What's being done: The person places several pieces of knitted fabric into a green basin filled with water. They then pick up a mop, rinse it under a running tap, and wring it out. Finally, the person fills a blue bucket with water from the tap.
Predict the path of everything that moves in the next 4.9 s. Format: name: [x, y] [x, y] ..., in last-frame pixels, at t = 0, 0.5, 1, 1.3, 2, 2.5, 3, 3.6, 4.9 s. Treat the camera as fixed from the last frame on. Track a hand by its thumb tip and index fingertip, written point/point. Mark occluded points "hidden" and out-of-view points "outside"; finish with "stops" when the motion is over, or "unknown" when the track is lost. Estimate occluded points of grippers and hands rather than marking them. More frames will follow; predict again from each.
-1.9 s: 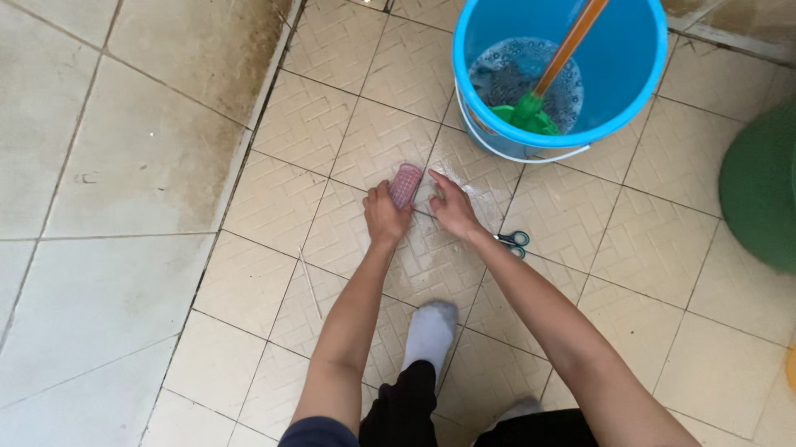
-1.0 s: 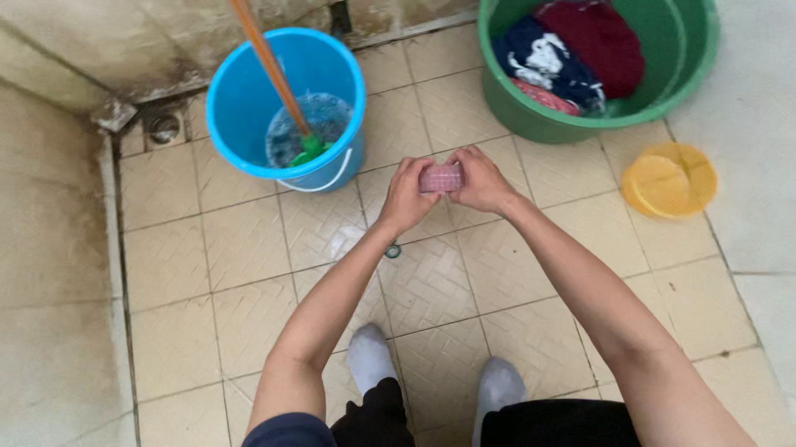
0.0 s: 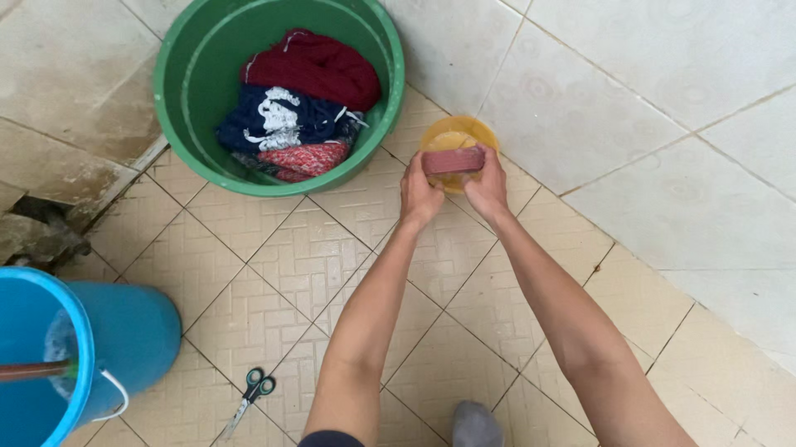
grey string mop with green clamp and orange handle: [71, 369] [71, 369] [71, 369] [71, 369] [71, 369] [74, 374] outside outside [11, 383]
left hand: [435, 182]/[423, 148] [434, 189]/[429, 149] [330, 210]/[339, 184] [196, 261]/[196, 233] [24, 331]/outside outside outside outside outside
right hand: [468, 176]/[479, 143] [463, 182]/[470, 144] [373, 200]/[361, 189] [215, 248]/[198, 234] [21, 326]/outside [72, 313]/[23, 294] outside outside outside

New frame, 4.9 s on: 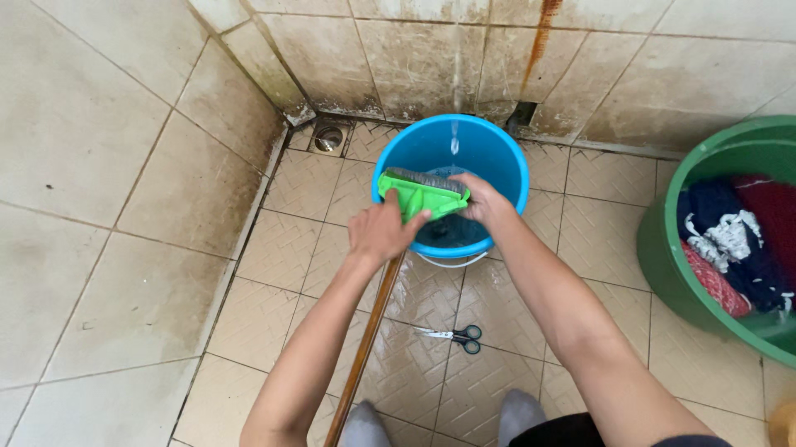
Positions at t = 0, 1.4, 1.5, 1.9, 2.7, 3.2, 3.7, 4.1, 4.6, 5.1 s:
grey string mop with green clamp and orange handle: [423, 199] [432, 237] [435, 237] [417, 240] [411, 234] stops
left hand: [426, 214]/[391, 196] [467, 190]/[423, 170] [470, 200]/[420, 162] [449, 185]/[421, 151] [441, 176]/[462, 124] [444, 185]/[450, 151] [449, 168]/[449, 158] [444, 174]/[444, 153] [450, 171]/[460, 126] [451, 162]/[441, 140]
right hand: [438, 173]/[427, 178] [441, 160]/[454, 148] [447, 160]/[452, 148] [464, 178]/[449, 155] [451, 192]/[438, 155] [462, 202]/[453, 188] [464, 173]/[461, 157] [471, 185]/[460, 162] [462, 164]/[461, 155] [472, 106]/[448, 117]

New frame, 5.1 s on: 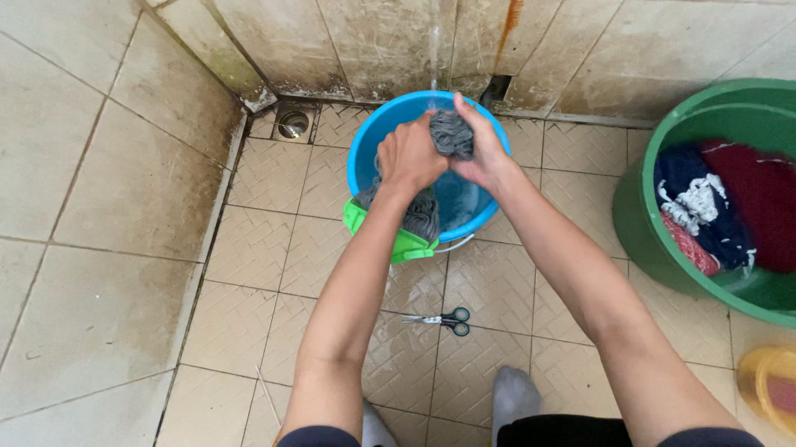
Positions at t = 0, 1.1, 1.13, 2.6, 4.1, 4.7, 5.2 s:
grey string mop with green clamp and orange handle: [394, 233] [397, 231] [398, 231] [418, 195] [408, 208] [359, 182] [370, 170]
left hand: [436, 152]/[424, 129] [435, 162]/[422, 141] [436, 157]/[424, 137] [429, 156]/[425, 156] [434, 178]/[420, 151] [411, 161]/[409, 136] [427, 162]/[438, 132]
right hand: [457, 91]/[432, 103] [483, 97]/[456, 104] [479, 105]/[452, 111] [440, 127]/[438, 118] [437, 108]/[432, 109] [440, 140]/[460, 134] [458, 166]/[426, 144]

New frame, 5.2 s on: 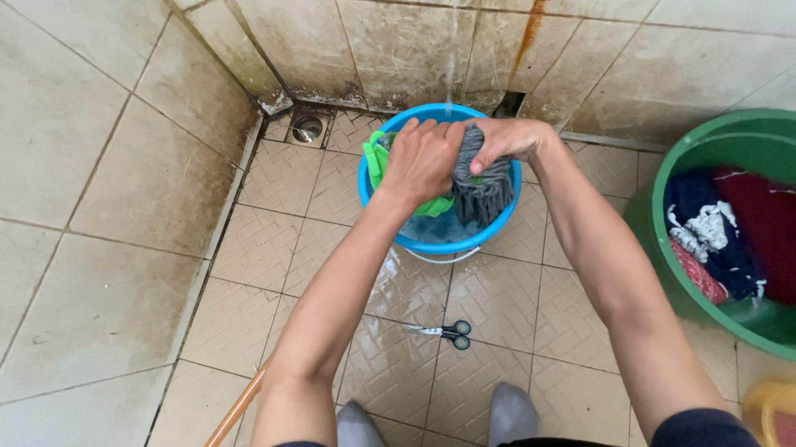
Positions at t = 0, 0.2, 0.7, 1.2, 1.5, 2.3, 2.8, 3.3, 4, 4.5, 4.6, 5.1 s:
grey string mop with green clamp and orange handle: [386, 174] [382, 176] [407, 215] [390, 200] [395, 208] [409, 228] [378, 218] [392, 229] [387, 221] [400, 229] [400, 226] [397, 235]
left hand: [441, 168]/[454, 140] [437, 165]/[442, 144] [431, 179]/[434, 162] [460, 156]/[475, 124] [470, 156]/[469, 146] [456, 174]/[445, 136] [460, 146]/[462, 134] [454, 157]/[454, 124] [469, 163]/[467, 147] [464, 163]/[470, 148] [461, 157]/[467, 148] [462, 166]/[463, 147]
right hand: [473, 174]/[441, 151] [461, 197]/[452, 170] [458, 177]/[452, 158] [481, 178]/[459, 137] [475, 202]/[465, 162] [473, 187]/[456, 157] [473, 158]/[474, 138] [469, 178]/[462, 143] [491, 163]/[502, 150] [473, 189]/[472, 184] [472, 183]/[476, 156] [482, 157]/[488, 147]

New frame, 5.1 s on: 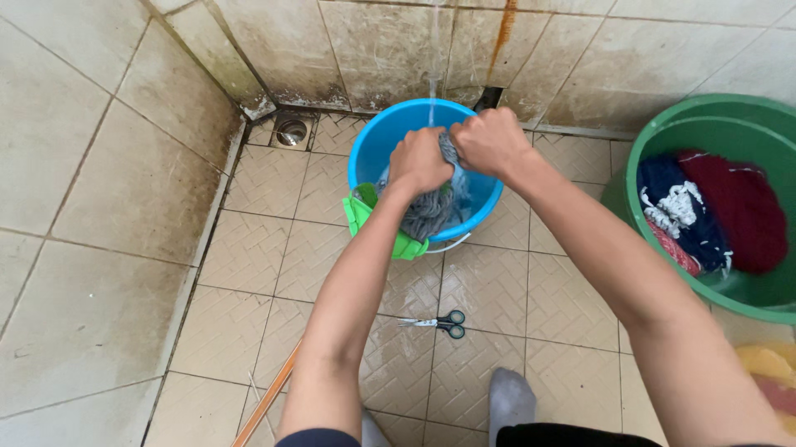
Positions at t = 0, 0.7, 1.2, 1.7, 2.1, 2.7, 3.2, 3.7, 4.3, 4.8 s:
grey string mop with green clamp and orange handle: [383, 228] [403, 238] [407, 236] [374, 222] [313, 220] [248, 261] [249, 292] [241, 310] [226, 292] [226, 292]
thin pale stick: [261, 402] [261, 402] [261, 402] [261, 402] [261, 402] [261, 402] [261, 402] [231, 429] outside [156, 389]
left hand: [445, 158]/[446, 140] [416, 173]/[394, 156] [388, 152]/[398, 173] [320, 154]/[334, 155] [285, 270]/[278, 258] [208, 319]/[190, 317] [215, 346]/[198, 344] [230, 367]/[206, 357] [270, 427]/[263, 421] [217, 340]/[211, 343]
right hand: [464, 150]/[469, 140] [409, 183]/[408, 174] [412, 167]/[415, 169] [334, 174]/[334, 149] [236, 176]/[234, 149] [219, 247]/[226, 219] [230, 290]/[227, 265] [242, 359]/[232, 354] [267, 399]/[261, 399] [254, 312]/[250, 314]

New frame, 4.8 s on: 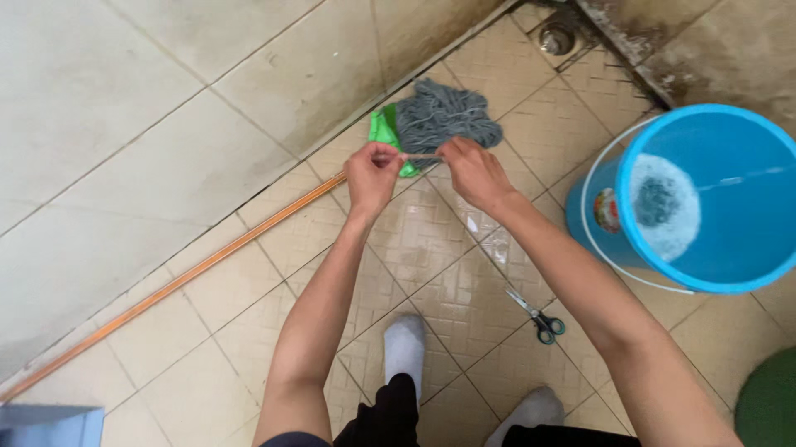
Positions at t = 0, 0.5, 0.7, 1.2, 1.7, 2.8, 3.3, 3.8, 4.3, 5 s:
thin pale stick: [422, 156] [581, 68] [617, 26] [585, 0] outside hidden hidden hidden hidden hidden
left hand: [403, 156]/[396, 155] [576, 61]/[577, 53] [614, 18]/[613, 9] outside outside outside outside [624, 18]/[636, 12] [661, 86]/[678, 54] [643, 130]/[628, 108]
right hand: [451, 159]/[444, 157] [594, 84]/[592, 65] [617, 41]/[616, 20] [598, 44]/[596, 11] outside [591, 5]/outside outside [663, 17]/outside [762, 120]/[754, 110] [791, 213]/[757, 220]

